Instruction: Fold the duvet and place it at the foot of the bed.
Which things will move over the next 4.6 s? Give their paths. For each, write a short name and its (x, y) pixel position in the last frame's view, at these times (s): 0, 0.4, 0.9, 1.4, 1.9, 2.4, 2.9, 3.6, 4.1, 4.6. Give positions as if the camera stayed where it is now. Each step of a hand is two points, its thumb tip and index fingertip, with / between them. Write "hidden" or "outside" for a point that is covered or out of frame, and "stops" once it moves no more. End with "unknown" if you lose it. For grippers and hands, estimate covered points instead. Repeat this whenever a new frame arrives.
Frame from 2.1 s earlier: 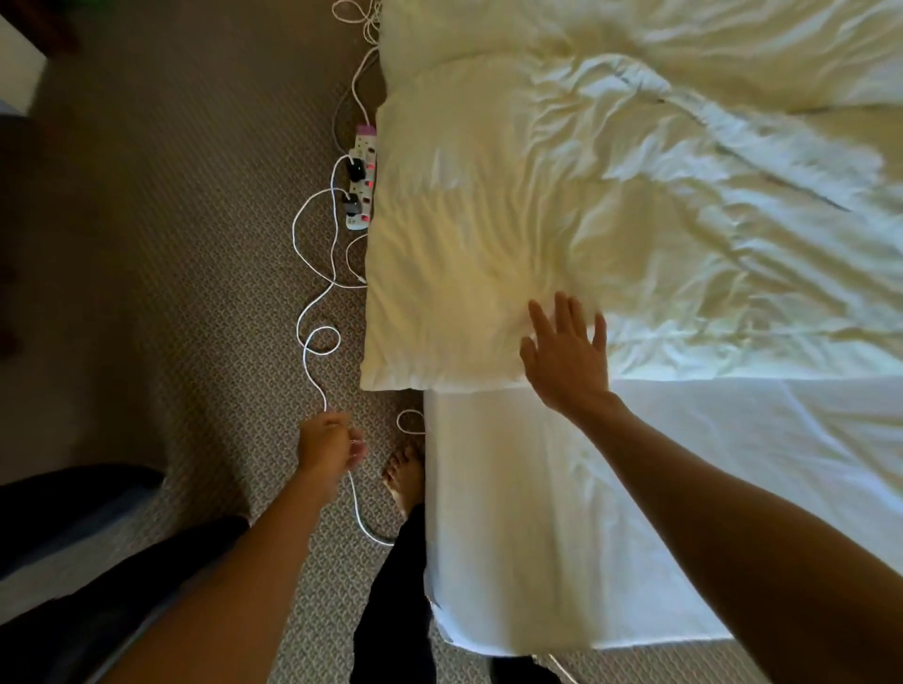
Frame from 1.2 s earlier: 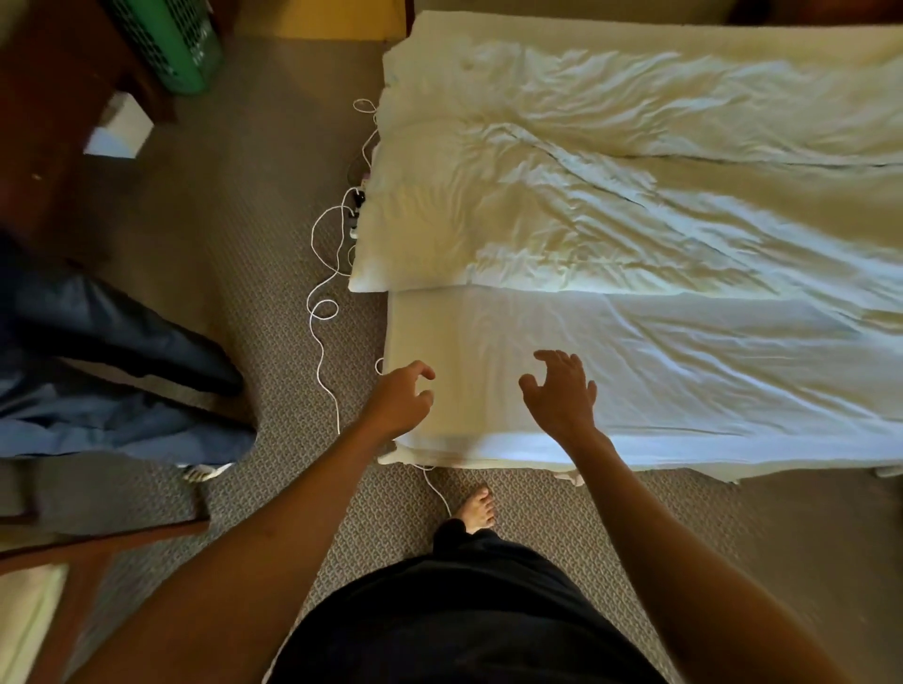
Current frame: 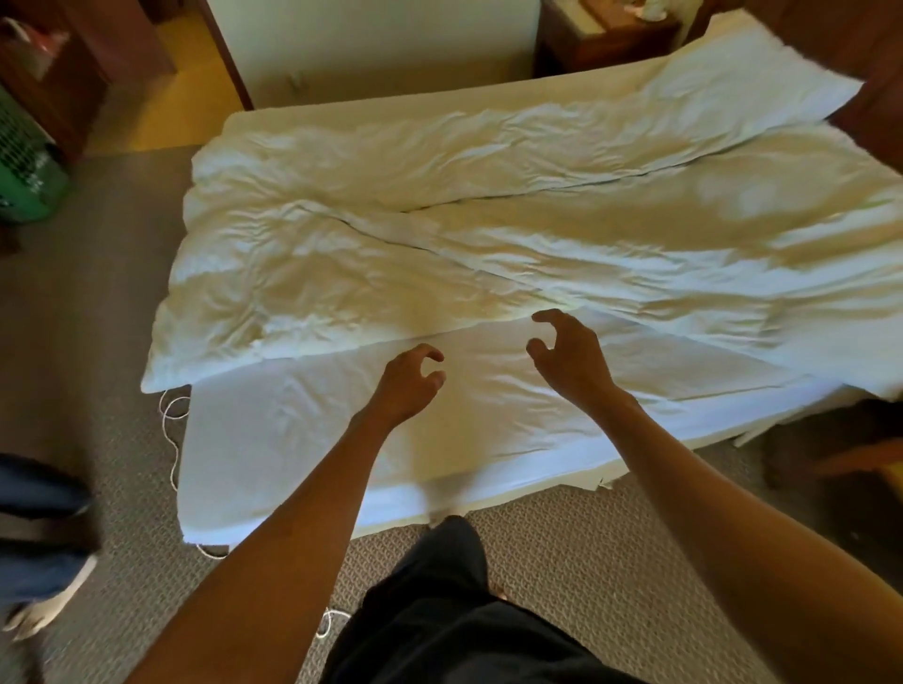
white duvet: (529, 226) (529, 226) (529, 226) (529, 226) (529, 226) (478, 246) (482, 244) (491, 257) (506, 239) (541, 238)
left hand: (442, 372)/(442, 357) (493, 301)/(491, 292) (547, 248)/(542, 244) (571, 218)/(564, 216) (509, 261)/(510, 259) (503, 228)/(503, 225) (482, 195)/(487, 178) (485, 211)/(479, 195) (504, 205)/(489, 196) (580, 200)/(560, 198)
right hand: (531, 343)/(532, 319) (567, 284)/(566, 267) (608, 237)/(600, 228) (632, 204)/(622, 199) (553, 226)/(547, 222) (515, 278)/(513, 276) (525, 208)/(525, 189) (519, 219)/(521, 203) (542, 218)/(539, 211) (660, 185)/(663, 192)

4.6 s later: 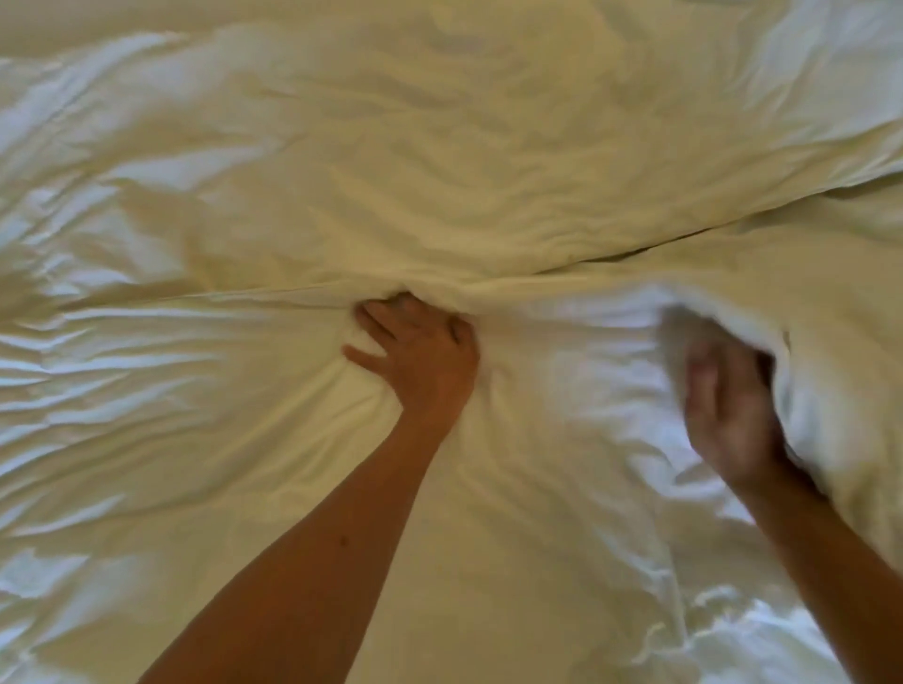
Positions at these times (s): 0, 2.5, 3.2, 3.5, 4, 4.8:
white duvet: (423, 317) (728, 321) (713, 271) (698, 266) (745, 235) (722, 209)
left hand: (453, 329)/(405, 314) outside outside outside outside (891, 201)/(883, 149)
right hand: (680, 349)/(686, 351) outside outside outside outside outside

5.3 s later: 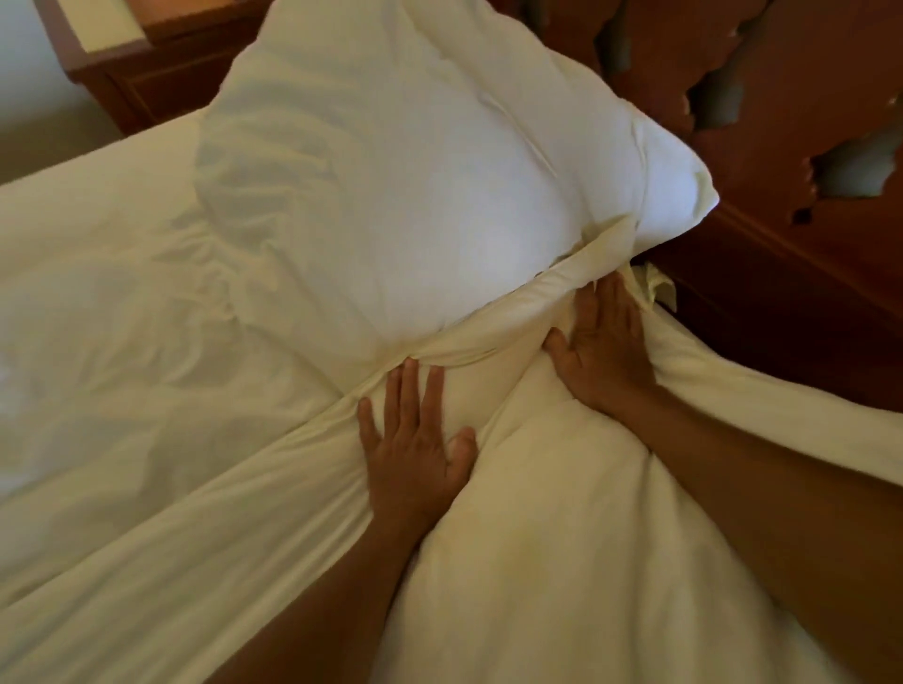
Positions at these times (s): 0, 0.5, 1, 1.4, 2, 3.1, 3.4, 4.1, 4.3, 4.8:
white duvet: (296, 479) (165, 585) (73, 674) outside outside outside outside outside outside outside
left hand: (463, 433)/(433, 369) (225, 635)/(232, 555) outside outside outside outside outside outside outside outside
right hand: (548, 330)/(585, 282) (385, 543)/(385, 452) outside/(58, 638) (171, 566)/(184, 491) outside/(141, 664) outside outside outside outside outside

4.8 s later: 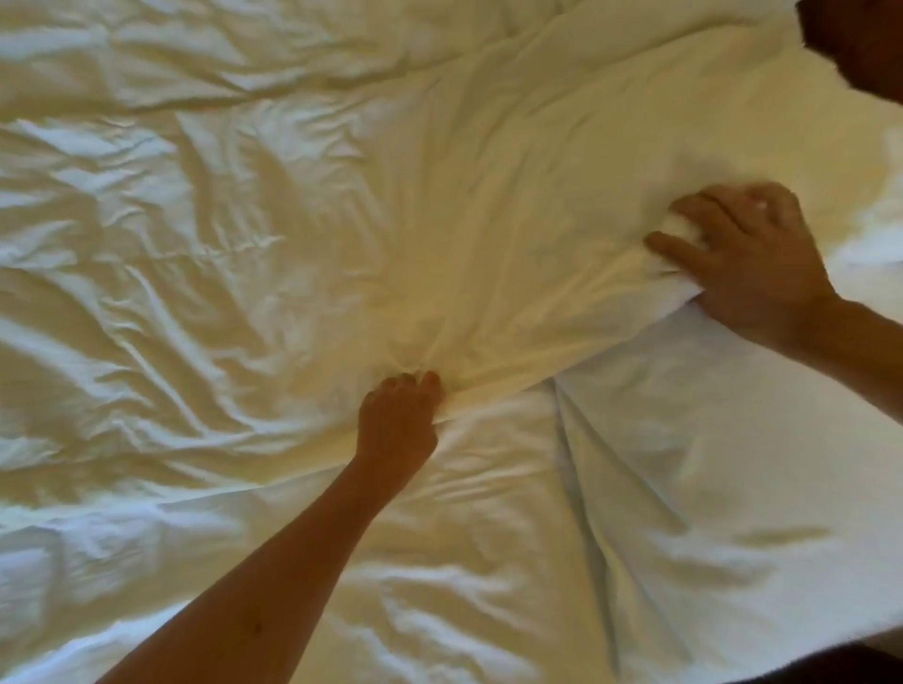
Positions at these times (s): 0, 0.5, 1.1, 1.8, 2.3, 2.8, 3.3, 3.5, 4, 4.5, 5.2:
white duvet: (367, 197) (486, 175) (549, 138) (526, 121) (605, 90) (624, 109) (643, 48) (569, 122) (488, 140) (510, 152) (515, 95)
left hand: (419, 436)/(421, 405) (613, 354)/(590, 334) (676, 330)/(656, 315) (683, 289)/(671, 295) (746, 154)/(728, 119) (725, 69)/(726, 53) (745, 67)/(753, 44) (615, 73)/(599, 48) (509, 114)/(493, 101) (488, 154)/(465, 157) (648, 333)/(601, 300)
right hand: (716, 262)/(674, 232) outside outside outside (890, 267)/(894, 262) (807, 191)/(830, 202) (845, 163)/(855, 172) (714, 77)/(703, 59) (676, 79)/(661, 76) (813, 116)/(832, 108) (715, 288)/(682, 258)

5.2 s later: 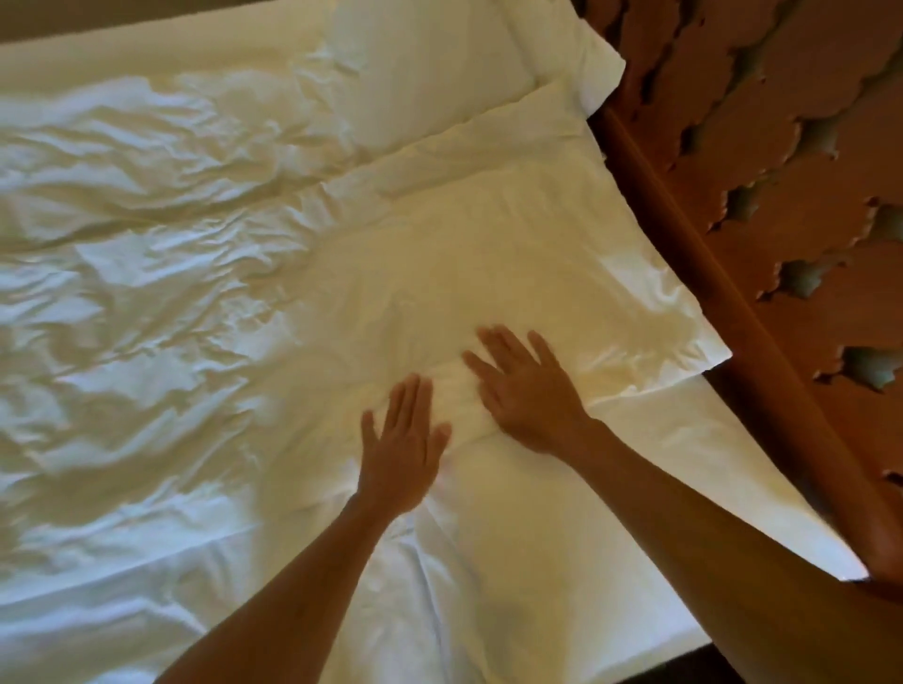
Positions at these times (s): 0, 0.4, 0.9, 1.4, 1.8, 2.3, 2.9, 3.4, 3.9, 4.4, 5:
white duvet: (282, 289) (282, 289) (249, 268) (260, 248) (261, 248) (280, 233) (206, 276) (144, 337) (173, 392) (153, 381) outside
left hand: (440, 422)/(422, 388) (363, 378)/(347, 343) (318, 298)/(307, 275) (294, 326)/(275, 299) (276, 271)/(263, 241) (297, 259)/(277, 234) (287, 372)/(278, 345) (198, 491)/(185, 456) (177, 516)/(164, 473) (176, 519)/(165, 473) (32, 571)/(39, 521)
right hand: (482, 383)/(472, 354) (404, 358)/(406, 321) (386, 233)/(416, 211) (375, 244)/(402, 218) (333, 259)/(355, 225) (335, 243)/(364, 209) (291, 349)/(310, 325) (256, 465)/(263, 424) (296, 468)/(299, 424) (293, 464)/(300, 424) (128, 545)/(146, 496)

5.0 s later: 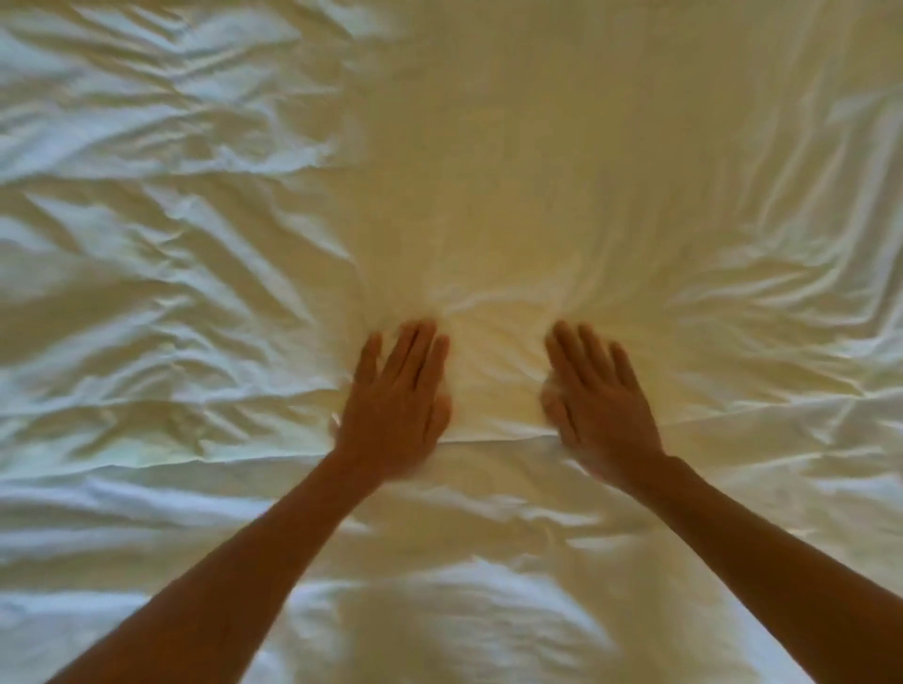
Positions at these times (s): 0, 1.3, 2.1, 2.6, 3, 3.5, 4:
white duvet: (451, 183) (443, 149) (361, 153) (351, 180) (247, 170) (75, 156) (181, 176)
left hand: (440, 395)/(436, 341) (384, 54)/(350, 18) (285, 424)/(267, 373) (288, 438)/(262, 388) (179, 427)/(179, 374) (22, 379)/(18, 330) (32, 194)/(18, 147)
right hand: (551, 390)/(556, 338) (527, 58)/(549, 16) (468, 396)/(498, 349) (407, 426)/(444, 373) (262, 457)/(341, 404) (138, 386)/(186, 334) (183, 205)/(213, 154)

